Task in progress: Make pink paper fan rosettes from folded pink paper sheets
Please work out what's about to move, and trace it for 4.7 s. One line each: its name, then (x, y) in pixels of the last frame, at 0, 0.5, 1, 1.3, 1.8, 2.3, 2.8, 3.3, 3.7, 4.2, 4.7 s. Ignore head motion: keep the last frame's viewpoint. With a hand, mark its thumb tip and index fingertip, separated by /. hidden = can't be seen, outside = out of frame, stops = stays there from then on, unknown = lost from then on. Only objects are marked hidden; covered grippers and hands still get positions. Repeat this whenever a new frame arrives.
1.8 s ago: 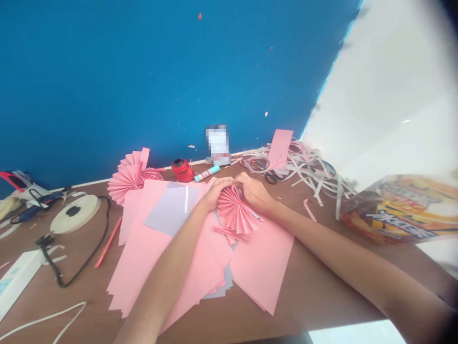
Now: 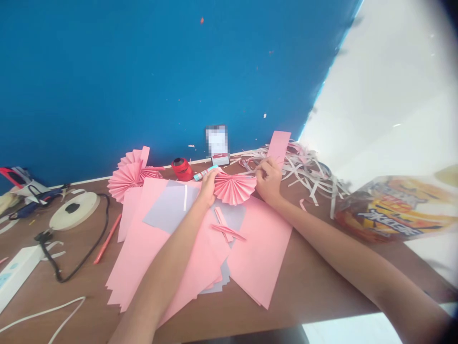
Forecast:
pleated pink paper fan: (234, 187) (235, 183) (236, 188) (235, 187) (234, 182) (235, 190) (234, 192) (229, 215) stops
folded pink paper strip: (228, 232) (228, 232) (228, 232) (228, 232) (228, 232) (222, 229) (218, 224) (235, 168) (227, 178) stops
left hand: (219, 170)/(218, 173) (218, 170)/(217, 171) (220, 168)/(220, 172) (222, 170)/(220, 173) (219, 172)/(216, 174) (222, 169)/(222, 173) (219, 173)/(218, 171) (228, 180)/(232, 179) (225, 181)/(232, 181) (223, 179)/(231, 178) (223, 178)/(232, 176)
right hand: (262, 171)/(257, 175) (279, 162)/(276, 162) (285, 161)/(278, 155) (276, 161)/(270, 154) (227, 210)/(225, 213) (230, 237)/(235, 234) (224, 224)/(225, 226) (233, 168)/(231, 162) (225, 187)/(226, 181) stops

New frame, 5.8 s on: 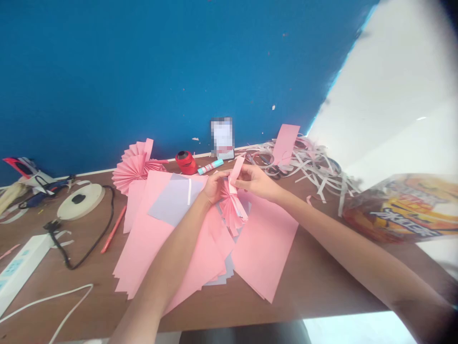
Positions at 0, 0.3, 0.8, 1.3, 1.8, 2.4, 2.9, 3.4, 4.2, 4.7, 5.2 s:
pleated pink paper fan: (233, 207) (233, 207) (233, 207) (235, 207) (236, 207) (240, 197) (246, 197) (246, 197) (240, 196) (237, 172) (251, 178)
folded pink paper strip: (235, 172) (236, 172) (234, 174) (236, 173) (238, 175) (231, 167) (234, 171) (233, 172) (228, 176) (218, 167) (223, 171)
left hand: (228, 174)/(234, 173) (227, 173)/(233, 174) (229, 177)/(237, 177) (230, 177)/(236, 175) (232, 173)/(238, 177) (232, 171)/(233, 167) (236, 172)/(236, 171) (235, 171)/(234, 174) (230, 169)/(230, 170) (217, 161)/(215, 163) (237, 171)/(232, 168)
right hand: (232, 184)/(232, 180) (233, 185)/(233, 180) (233, 184)/(238, 172) (235, 179)/(237, 174) (236, 178)/(237, 175) (232, 180)/(244, 183) (239, 181)/(246, 186) (236, 182)/(244, 187) (235, 174)/(244, 184) (258, 203)/(263, 206) (229, 214)/(226, 203)

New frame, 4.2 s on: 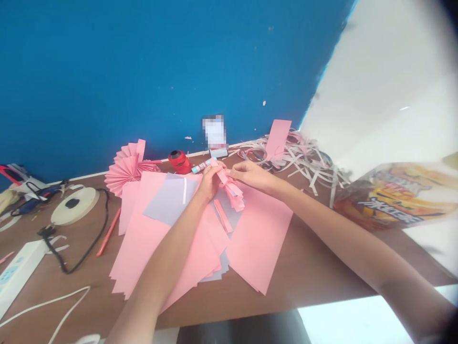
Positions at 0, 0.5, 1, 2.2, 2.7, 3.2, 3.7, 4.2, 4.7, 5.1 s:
pleated pink paper fan: (233, 193) (230, 170) (243, 174) (251, 173) (242, 157) (237, 161) stops
folded pink paper strip: (220, 174) (211, 165) (216, 169) hidden hidden hidden hidden hidden hidden hidden
folded pink paper strip: (223, 216) (223, 216) (223, 216) (226, 195) (224, 193) (238, 171) hidden hidden hidden hidden
left hand: (222, 167)/(223, 168) (209, 159)/(208, 162) (229, 168)/(225, 166) (239, 179)/(238, 176) (231, 170)/(232, 167) (231, 170)/(232, 171) (233, 174)/(234, 174) (232, 174)/(233, 175) (230, 174)/(232, 175) (234, 175)/(232, 173)
right hand: (226, 172)/(236, 181) (251, 199)/(255, 202) (223, 211)/(220, 201) (228, 204)/(229, 200) (233, 200)/(226, 199) (246, 168)/(245, 171) (247, 168)/(243, 172) (246, 169)/(243, 170) (243, 169)/(242, 170) (239, 173)/(243, 171)

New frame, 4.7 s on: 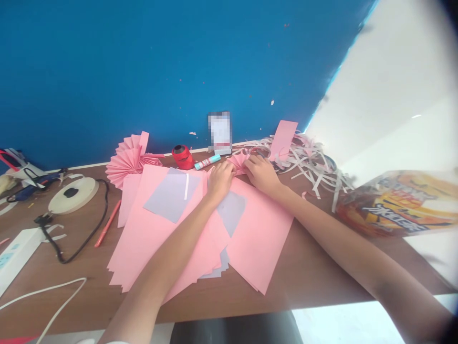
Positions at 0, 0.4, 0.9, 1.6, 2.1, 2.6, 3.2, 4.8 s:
pleated pink paper fan: (239, 162) (240, 162) (239, 160) (239, 159) (240, 159) (238, 160) (237, 160) (233, 146)
left hand: (234, 172)/(235, 173) (238, 173)/(236, 172) (234, 172)/(236, 172) (234, 172)/(236, 172) (235, 173)/(236, 174) (235, 173)/(236, 171) (235, 172)/(236, 173) (225, 158)/(215, 151)
right hand: (247, 168)/(245, 168) (242, 171)/(246, 170) (243, 172)/(242, 173) (244, 173)/(242, 173) (242, 173)/(243, 174) (244, 172)/(244, 172) (246, 172)/(244, 174) (249, 157)/(254, 148)

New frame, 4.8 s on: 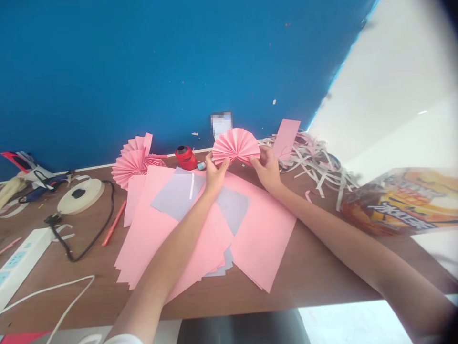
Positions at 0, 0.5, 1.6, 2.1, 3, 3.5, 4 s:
left hand: (228, 158)/(218, 151) (234, 161)/(233, 159) (238, 161)/(237, 167) (237, 162)/(234, 159) (241, 165)/(238, 162) (239, 164)/(236, 166) (236, 161)/(238, 165)
right hand: (252, 156)/(257, 148) (245, 161)/(250, 151) (235, 169)/(238, 179) (242, 161)/(248, 173) (246, 162)/(246, 163) (239, 169)/(240, 167) (246, 161)/(247, 170)

